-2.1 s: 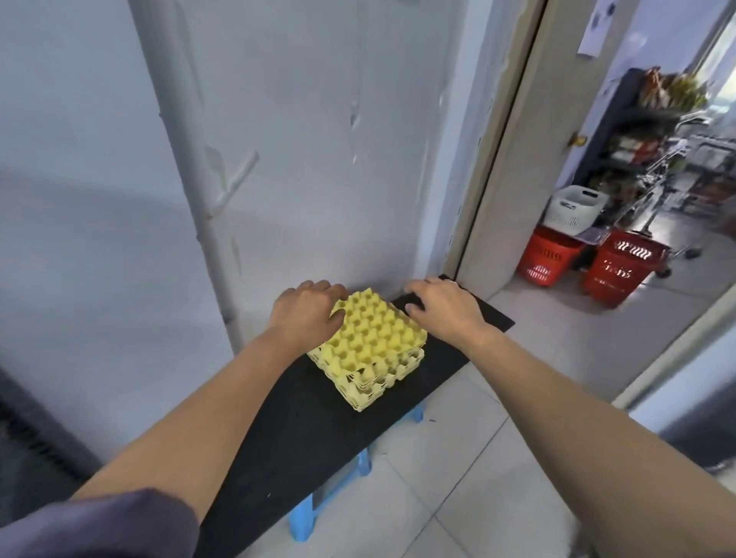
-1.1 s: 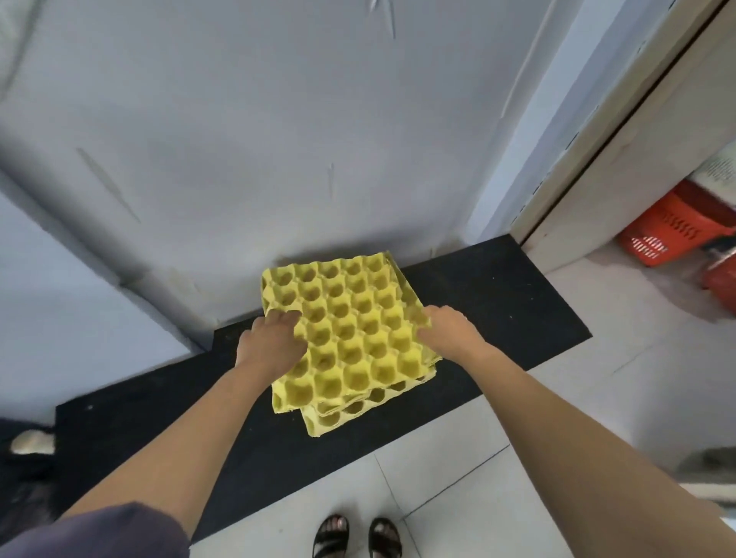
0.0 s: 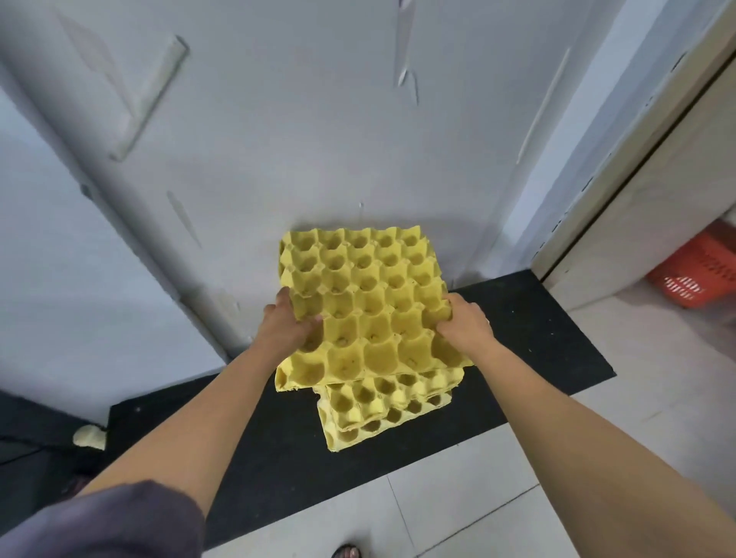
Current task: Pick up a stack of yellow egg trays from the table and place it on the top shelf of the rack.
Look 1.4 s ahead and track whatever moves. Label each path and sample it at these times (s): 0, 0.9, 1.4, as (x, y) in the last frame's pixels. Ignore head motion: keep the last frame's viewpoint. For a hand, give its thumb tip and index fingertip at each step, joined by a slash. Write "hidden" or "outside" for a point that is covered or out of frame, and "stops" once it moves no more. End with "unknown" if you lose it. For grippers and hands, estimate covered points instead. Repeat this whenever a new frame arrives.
bright yellow egg tray: (366, 304) outside hidden
right hand: (439, 321)/(443, 299) (265, 376)/(257, 271) unknown

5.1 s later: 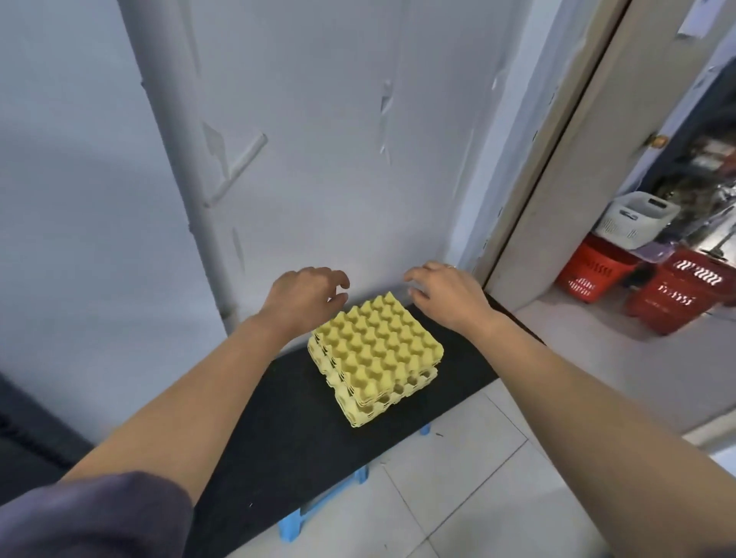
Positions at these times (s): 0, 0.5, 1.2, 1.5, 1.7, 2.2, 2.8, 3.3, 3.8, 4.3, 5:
stack of yellow and tan egg trays: (376, 344) (376, 344) (369, 350) (369, 350) (370, 349) (372, 327) (384, 241) (362, 205) outside hidden hidden
left hand: (345, 284)/(347, 276) (379, 305)/(378, 300) (349, 372)/(336, 353) (348, 379)/(333, 367) (348, 379)/(343, 377) (343, 351)/(332, 347) (346, 252)/(329, 242) (356, 222)/(278, 193) unknown
right hand: (414, 283)/(404, 272) (433, 300)/(424, 292) (418, 345)/(421, 329) (429, 344)/(433, 335) (431, 345)/(431, 344) (437, 321)/(437, 318) (446, 243)/(452, 232) (450, 211)/(451, 191) (210, 145)/(222, 91) unknown

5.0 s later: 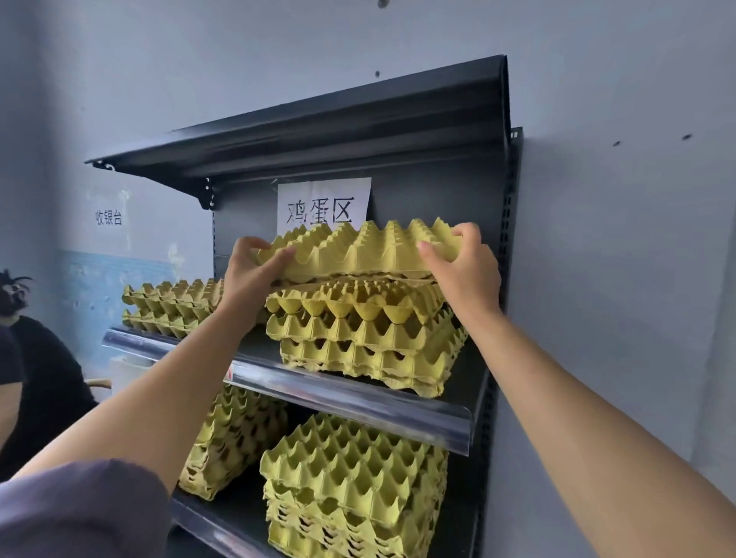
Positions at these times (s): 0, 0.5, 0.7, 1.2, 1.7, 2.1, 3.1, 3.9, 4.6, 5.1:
stack of yellow and tan egg trays: (359, 253) (378, 273) (388, 275) (404, 276) (426, 272) stops
left hand: (296, 251)/(273, 246) (299, 254)/(285, 260) (297, 256)/(288, 261) (292, 257)/(296, 251) (323, 256)/(326, 247) (516, 322)/(519, 313) outside outside outside outside
right hand: (421, 240)/(450, 232) (394, 251)/(431, 247) (396, 254)/(432, 248) (397, 258)/(415, 259) (416, 263)/(428, 253) (634, 349)/(642, 331) outside outside outside outside

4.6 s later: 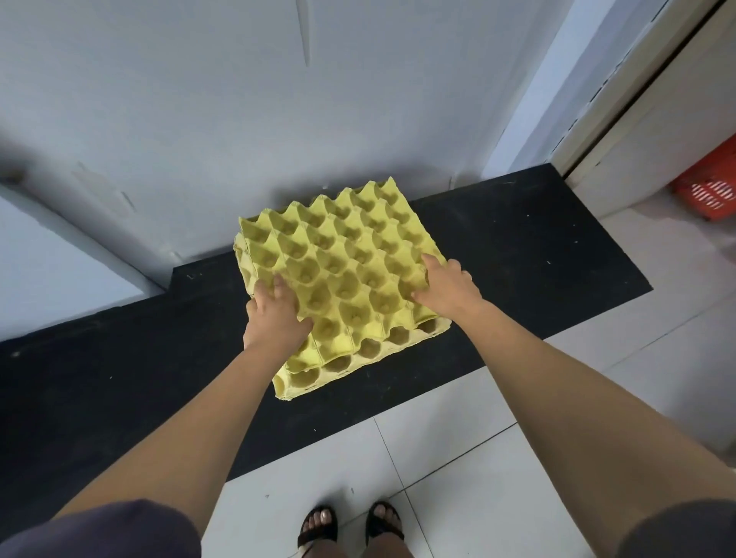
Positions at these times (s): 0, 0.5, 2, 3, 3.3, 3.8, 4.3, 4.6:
left hand: (311, 316)/(272, 269) (306, 308)/(252, 265) unknown
right hand: (412, 292)/(426, 253) (435, 279)/(428, 242) unknown

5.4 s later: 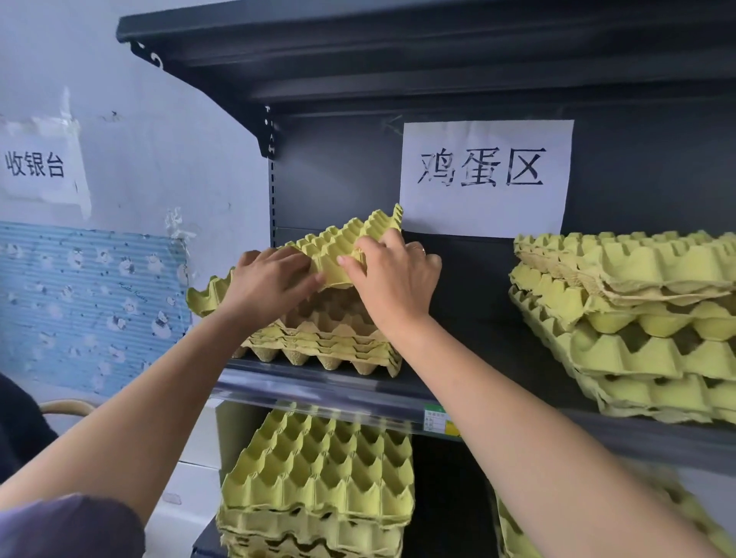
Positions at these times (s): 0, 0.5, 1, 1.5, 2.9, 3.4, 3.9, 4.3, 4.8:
greenish yellow egg tray: (311, 260) (296, 292) (365, 306) stops
left hand: (323, 272)/(305, 278) (314, 309)/(307, 300) (379, 252)/(373, 252) outside outside outside outside outside outside
right hand: (342, 254)/(364, 246) (336, 296)/(354, 296) (407, 272)/(414, 262) outside outside outside outside outside outside

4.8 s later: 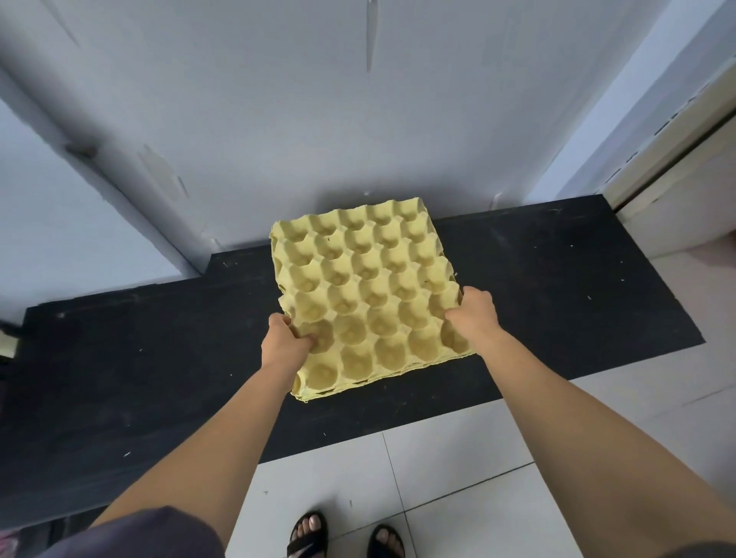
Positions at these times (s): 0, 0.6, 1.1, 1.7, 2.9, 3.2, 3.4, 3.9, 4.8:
stack of pale yellow egg trays: (366, 293) (370, 289) (363, 273) outside hidden hidden hidden hidden hidden
left hand: (314, 336)/(294, 324) (315, 333)/(306, 318) (310, 316)/(279, 295) (159, 39)/outside unknown
right hand: (448, 314)/(454, 308) (459, 303)/(459, 289) (458, 297)/(467, 273) (533, 55)/outside unknown

